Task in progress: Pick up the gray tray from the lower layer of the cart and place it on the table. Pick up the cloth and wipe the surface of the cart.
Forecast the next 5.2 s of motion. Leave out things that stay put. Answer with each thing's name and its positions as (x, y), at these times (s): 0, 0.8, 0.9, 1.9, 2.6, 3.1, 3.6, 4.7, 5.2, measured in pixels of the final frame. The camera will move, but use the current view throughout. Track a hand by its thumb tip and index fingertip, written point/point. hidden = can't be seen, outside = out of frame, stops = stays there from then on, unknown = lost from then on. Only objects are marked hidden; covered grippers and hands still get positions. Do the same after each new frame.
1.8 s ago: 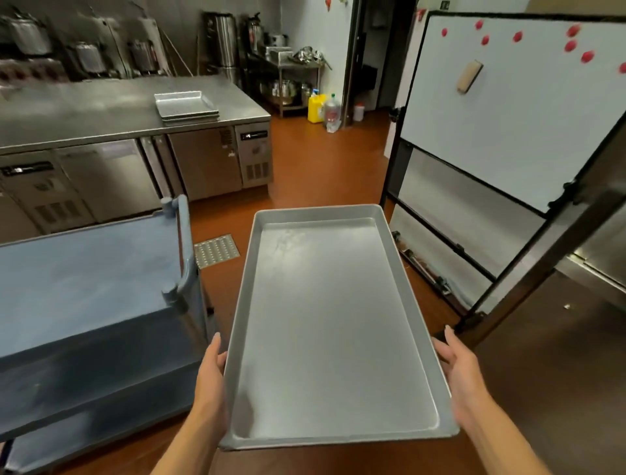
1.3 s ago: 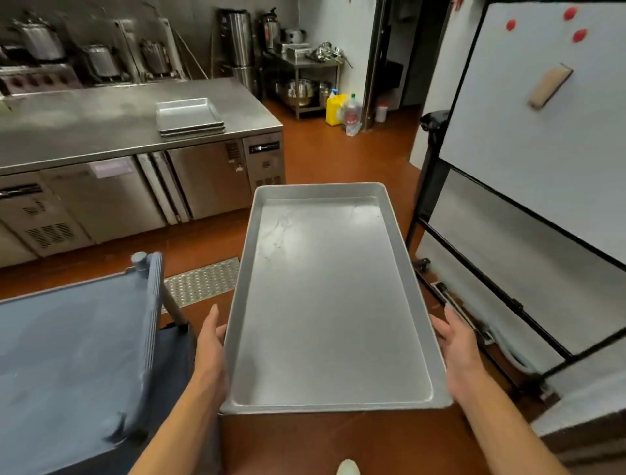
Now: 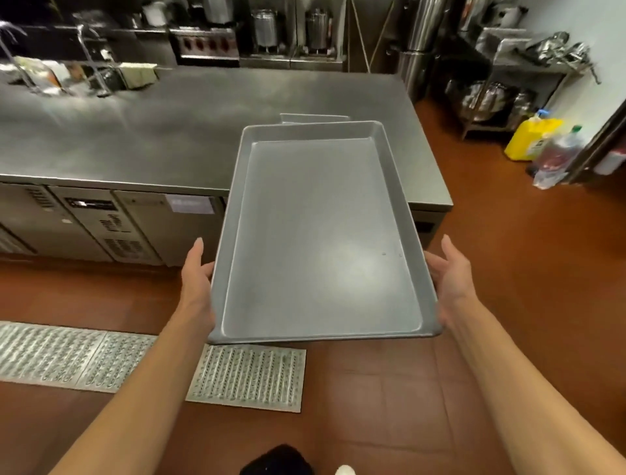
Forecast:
gray metal tray: (319, 230) (305, 139) (307, 135) (311, 133) (310, 143) (310, 143) (309, 141) hidden hidden
left hand: (207, 238)/(238, 260) (246, 117)/(260, 142) (250, 114)/(265, 138) (262, 116)/(275, 132) (262, 136)/(270, 146) (263, 138)/(265, 159) (260, 136)/(264, 146) outside unknown
right hand: (445, 235)/(404, 253) (367, 133)/(355, 152) (367, 130)/(355, 149) (361, 126)/(351, 143) (357, 138)/(348, 157) (353, 137)/(351, 157) (352, 135)/(356, 143) outside outside

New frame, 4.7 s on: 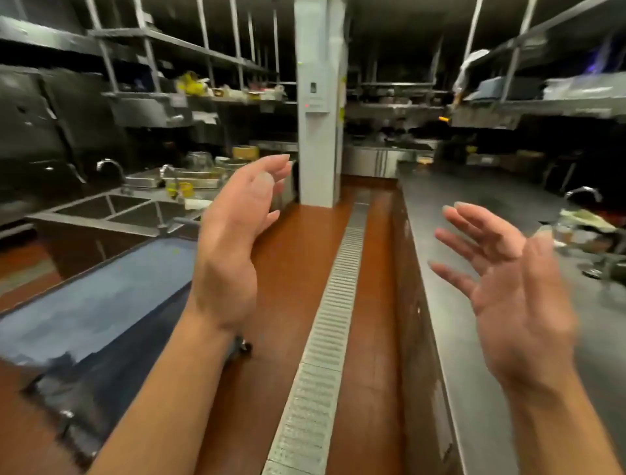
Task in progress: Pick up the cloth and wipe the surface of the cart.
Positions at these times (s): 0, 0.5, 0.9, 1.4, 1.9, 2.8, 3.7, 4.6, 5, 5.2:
right hand: (529, 234)/(455, 209) outside unknown

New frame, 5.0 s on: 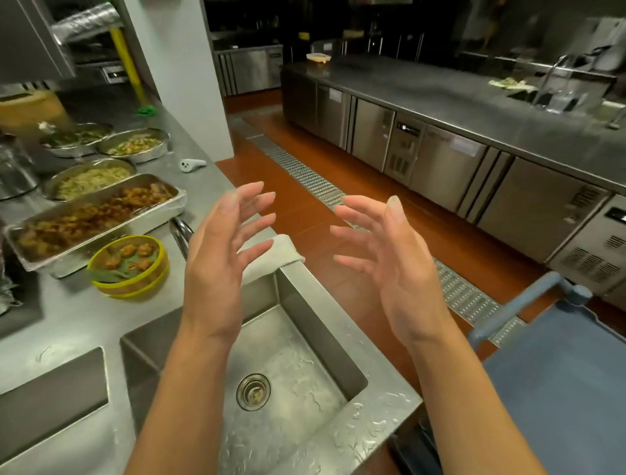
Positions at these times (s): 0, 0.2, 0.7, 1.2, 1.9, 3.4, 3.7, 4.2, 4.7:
white cloth with black loop: (274, 255) (274, 255) (267, 253) (257, 268) (383, 258) outside outside outside outside
left hand: (230, 199)/(262, 185) (245, 188)/(266, 182) (267, 238)/(262, 241) (238, 278)/(235, 271) (376, 249)/(367, 232) outside (591, 403)/(583, 385) (582, 409)/(574, 384) (583, 410)/(573, 386)
right hand: (390, 203)/(345, 199) (371, 183)/(336, 189) (290, 231)/(290, 233) (289, 256)/(294, 253) (429, 219)/(430, 226) outside outside outside outside

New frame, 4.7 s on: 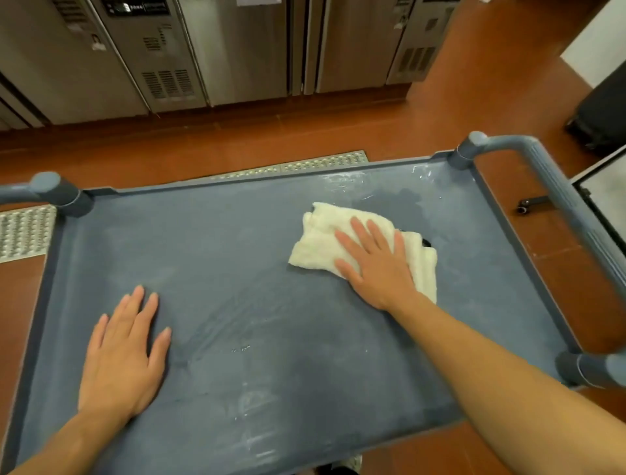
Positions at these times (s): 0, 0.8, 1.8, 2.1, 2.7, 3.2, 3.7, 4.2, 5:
white cloth with black loop: (364, 250) (390, 248) (383, 226) (426, 217) (449, 348) (453, 262) (493, 320) (527, 310) (492, 261)
left hand: (164, 330)/(153, 300) (330, 264)/(305, 231) (330, 262)/(302, 229) (337, 264)/(308, 231) (337, 265)/(313, 232) (336, 264)/(308, 232) (332, 266)/(302, 240) (332, 266)/(301, 240) (340, 271)/(308, 243)
right hand: (343, 261)/(342, 232) (365, 259)/(361, 225) (325, 217)/(317, 199) (389, 199)/(383, 181) (400, 339)/(398, 304) (406, 225)/(408, 204) (453, 314)/(433, 291) (527, 282)/(515, 262) (485, 221)/(486, 233)

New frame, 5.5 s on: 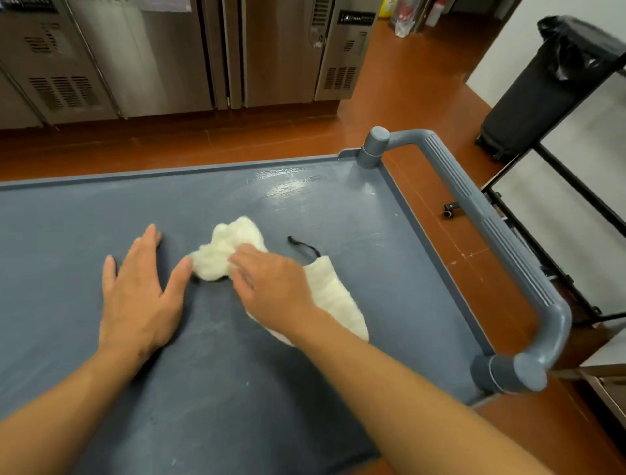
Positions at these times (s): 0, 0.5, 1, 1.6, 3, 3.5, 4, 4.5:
white cloth with black loop: (289, 279) (340, 282) outside (346, 332) (317, 210) (181, 269) (177, 270) outside
left hand: (184, 261)/(153, 230) (166, 256)/(140, 226) (161, 279)/(144, 245) (191, 283)/(170, 258) (212, 294)/(166, 243) (148, 337)/(122, 295) outside outside
right hand: (240, 267)/(240, 269) (311, 255)/(306, 249) outside (299, 306)/(299, 295) (282, 182)/(277, 183) (108, 275)/(96, 273) (104, 271)/(97, 264) outside

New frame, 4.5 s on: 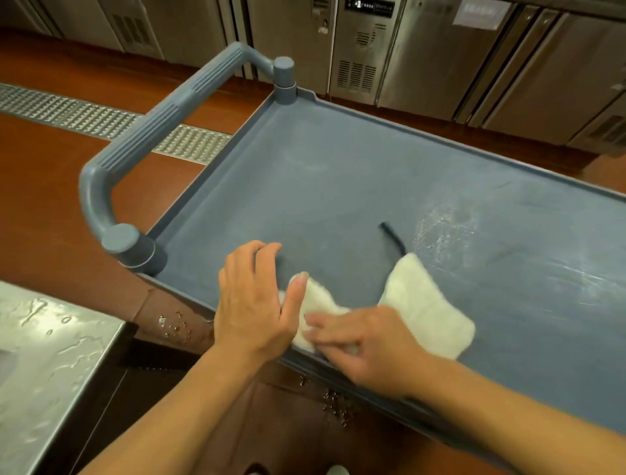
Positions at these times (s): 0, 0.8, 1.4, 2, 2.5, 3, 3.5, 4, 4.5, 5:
white cloth with black loop: (381, 315) (440, 182) (397, 193) (305, 266) (344, 152) (260, 241) (305, 268) (355, 309) (356, 352) outside
left hand: (298, 273)/(275, 252) (353, 326)/(311, 237) (358, 344)/(308, 233) (352, 343)/(306, 234) (295, 271)/(302, 233) (350, 317)/(282, 229) (358, 329)/(289, 235) (346, 341)/(329, 298) (322, 310)/(303, 334) (297, 444)/(283, 447)
right hand: (320, 337)/(308, 321) (396, 160)/(393, 155) (368, 171)/(363, 169) (279, 287)/(275, 284) (303, 113)/(302, 109) (235, 245)/(233, 246) (291, 289)/(295, 302) (386, 346)/(370, 308) (406, 318)/(379, 341) (339, 464)/(342, 453)

